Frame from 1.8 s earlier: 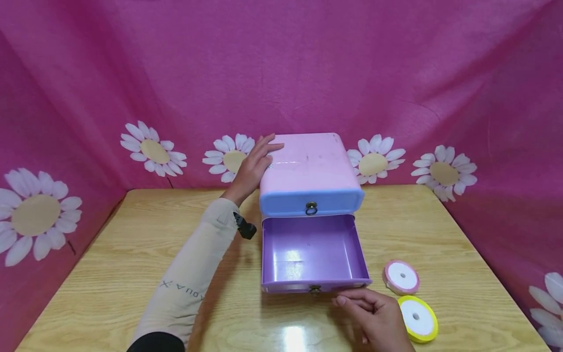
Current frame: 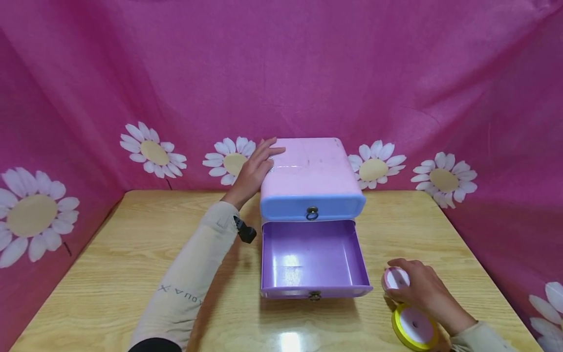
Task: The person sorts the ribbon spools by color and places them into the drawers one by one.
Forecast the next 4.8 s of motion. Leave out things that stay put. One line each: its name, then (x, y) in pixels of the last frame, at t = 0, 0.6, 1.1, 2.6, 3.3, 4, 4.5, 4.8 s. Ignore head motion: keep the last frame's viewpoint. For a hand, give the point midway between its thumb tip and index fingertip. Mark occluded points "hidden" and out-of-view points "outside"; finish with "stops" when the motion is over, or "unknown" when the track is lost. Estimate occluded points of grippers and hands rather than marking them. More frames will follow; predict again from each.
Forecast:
pink ribbon spool: (398, 281) (394, 280) (393, 258) (328, 249) (314, 250) (308, 251) stops
right hand: (385, 274) (382, 274) (383, 251) (324, 245) (310, 249) (305, 248) (320, 252) (330, 265)

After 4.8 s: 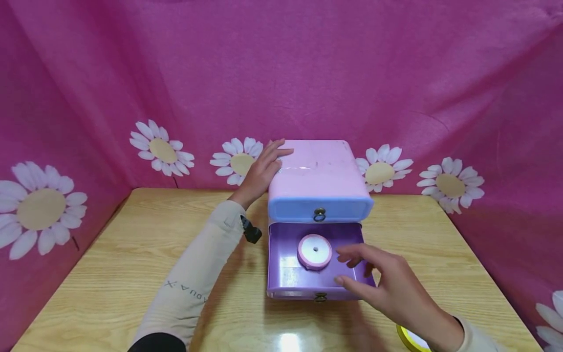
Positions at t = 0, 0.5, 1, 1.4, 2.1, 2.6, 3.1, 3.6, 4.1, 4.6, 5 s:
purple drawer with ring pull: (318, 263) (318, 263) (318, 263) (318, 263) (320, 263) (319, 263) (319, 262) (319, 259) (318, 255) (318, 249) (317, 246)
right hand: (338, 266) (341, 298) (335, 304) (330, 303) (328, 299) (326, 299) (326, 297) (325, 288) (323, 276) (322, 266) (322, 259)

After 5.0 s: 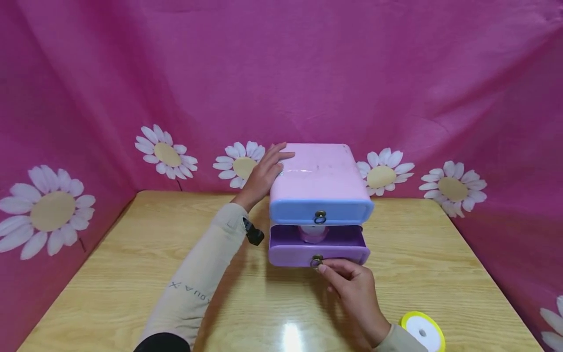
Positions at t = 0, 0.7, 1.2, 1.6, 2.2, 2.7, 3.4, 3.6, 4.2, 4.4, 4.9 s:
purple drawer with ring pull: (318, 248) (317, 245) (317, 239) (317, 237) stops
right hand: (322, 261) (321, 253) (320, 243) (320, 242) (318, 238) (317, 243) (318, 257) (316, 258) (314, 256) (315, 257) (316, 260)

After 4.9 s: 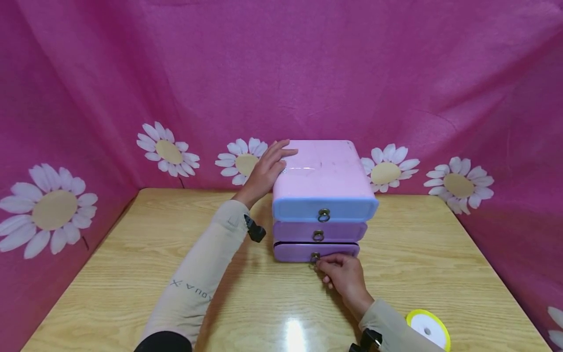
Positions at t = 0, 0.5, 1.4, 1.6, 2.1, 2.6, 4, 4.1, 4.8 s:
purple drawer with ring pull: (316, 252) (318, 258) (320, 267) (321, 270) (320, 274) stops
right hand: (320, 259) (322, 267) (327, 286) (327, 291) (326, 304) (326, 309) (328, 310) (329, 310) (357, 307)

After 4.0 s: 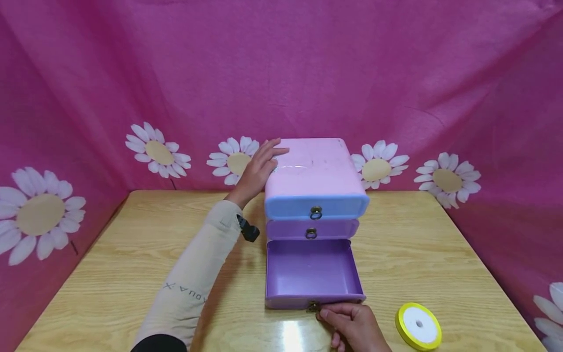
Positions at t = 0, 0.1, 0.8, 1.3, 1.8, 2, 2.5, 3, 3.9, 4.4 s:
yellow ribbon spool: (418, 326) (418, 326) (418, 326) (418, 326) (418, 326) (420, 325) (419, 324) (413, 304) (344, 267) (329, 265)
right hand: (322, 307) (323, 306) (351, 303) (387, 305) (405, 308) (409, 315) (413, 316) (406, 297) (342, 264) (328, 262)

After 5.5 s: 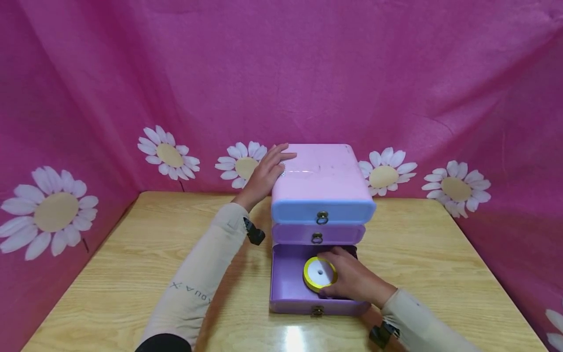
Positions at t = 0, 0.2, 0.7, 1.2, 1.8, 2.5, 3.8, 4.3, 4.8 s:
yellow ribbon spool: (320, 274) (318, 273) (314, 270) (313, 268) (314, 264) stops
right hand: (320, 270) (319, 271) (315, 266) (314, 262) (336, 263) (329, 321) (324, 315) (326, 312) (327, 307)

